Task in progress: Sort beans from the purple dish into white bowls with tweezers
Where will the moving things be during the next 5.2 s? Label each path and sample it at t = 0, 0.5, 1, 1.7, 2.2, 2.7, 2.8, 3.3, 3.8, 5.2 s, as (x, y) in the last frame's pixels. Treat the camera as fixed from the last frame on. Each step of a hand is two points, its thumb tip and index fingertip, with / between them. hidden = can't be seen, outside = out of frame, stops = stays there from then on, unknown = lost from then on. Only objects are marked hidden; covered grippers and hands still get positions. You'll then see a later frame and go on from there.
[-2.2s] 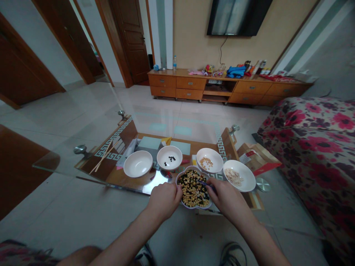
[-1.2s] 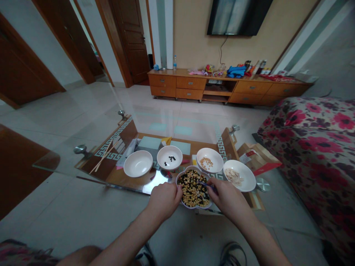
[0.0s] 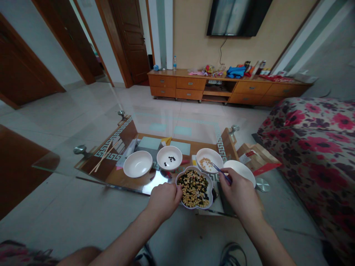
blue-purple tweezers: (222, 174) (214, 182) (207, 187) (209, 187) stops
right hand: (220, 174)/(219, 173) (213, 182)/(210, 182) (208, 189)/(206, 190) (210, 189)/(208, 191) stops

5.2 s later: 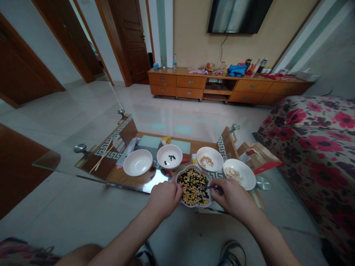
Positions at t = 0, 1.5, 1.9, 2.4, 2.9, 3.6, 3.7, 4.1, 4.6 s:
blue-purple tweezers: (210, 188) (210, 188) (210, 189) (211, 190) (210, 189) (225, 172) (226, 172) (212, 179) (206, 184)
right hand: (212, 189)/(209, 191) (212, 189)/(209, 192) (213, 190)/(210, 193) (213, 191)/(211, 194) (213, 191)/(211, 194) (223, 172)/(221, 171) (223, 172)/(221, 171) (211, 179)/(209, 180) (208, 186)/(206, 187)

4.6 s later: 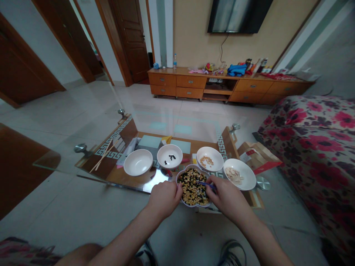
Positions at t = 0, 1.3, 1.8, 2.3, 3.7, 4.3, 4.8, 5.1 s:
blue-purple tweezers: (206, 184) (205, 184) (204, 184) (216, 172) (211, 182) stops
right hand: (208, 186)/(206, 187) (208, 186)/(205, 186) (208, 186)/(205, 188) (217, 174)/(214, 174) (212, 183)/(210, 184) stops

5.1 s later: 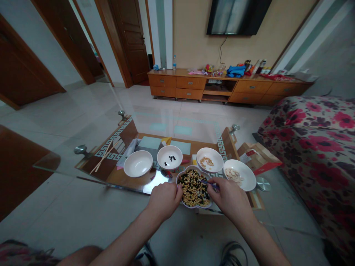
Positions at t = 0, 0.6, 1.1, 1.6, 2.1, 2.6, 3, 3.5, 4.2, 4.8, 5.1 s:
blue-purple tweezers: (209, 183) (208, 182) (210, 184) (210, 183) (209, 182) (209, 183) (210, 184) (209, 183) (238, 171) (250, 171) (246, 168)
right hand: (211, 184)/(208, 184) (209, 183)/(206, 183) (211, 185)/(208, 185) (211, 183)/(208, 183) (209, 183)/(207, 183) (210, 183)/(208, 184) (211, 184)/(209, 185) (211, 183)/(208, 185) (235, 171)/(234, 172) (249, 171)/(248, 171) (245, 166)/(243, 165)

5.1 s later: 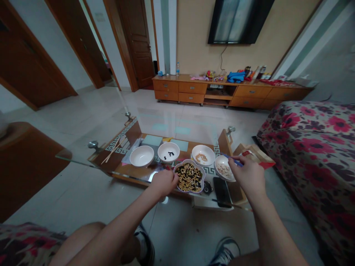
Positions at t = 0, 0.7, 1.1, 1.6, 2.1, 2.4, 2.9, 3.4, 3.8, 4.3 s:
blue-purple tweezers: (233, 160) (212, 165) (211, 171) (208, 177) (206, 177) (205, 177) (203, 177) (208, 176) (219, 170) (233, 170)
right hand: (231, 158)/(232, 159) (210, 166)/(209, 163) (208, 169)/(207, 170) (205, 175)/(203, 176) (204, 175)/(202, 178) (204, 176)/(201, 178) (202, 176)/(200, 178) (206, 175)/(204, 175) (218, 171)/(217, 169) (232, 172)/(233, 171)

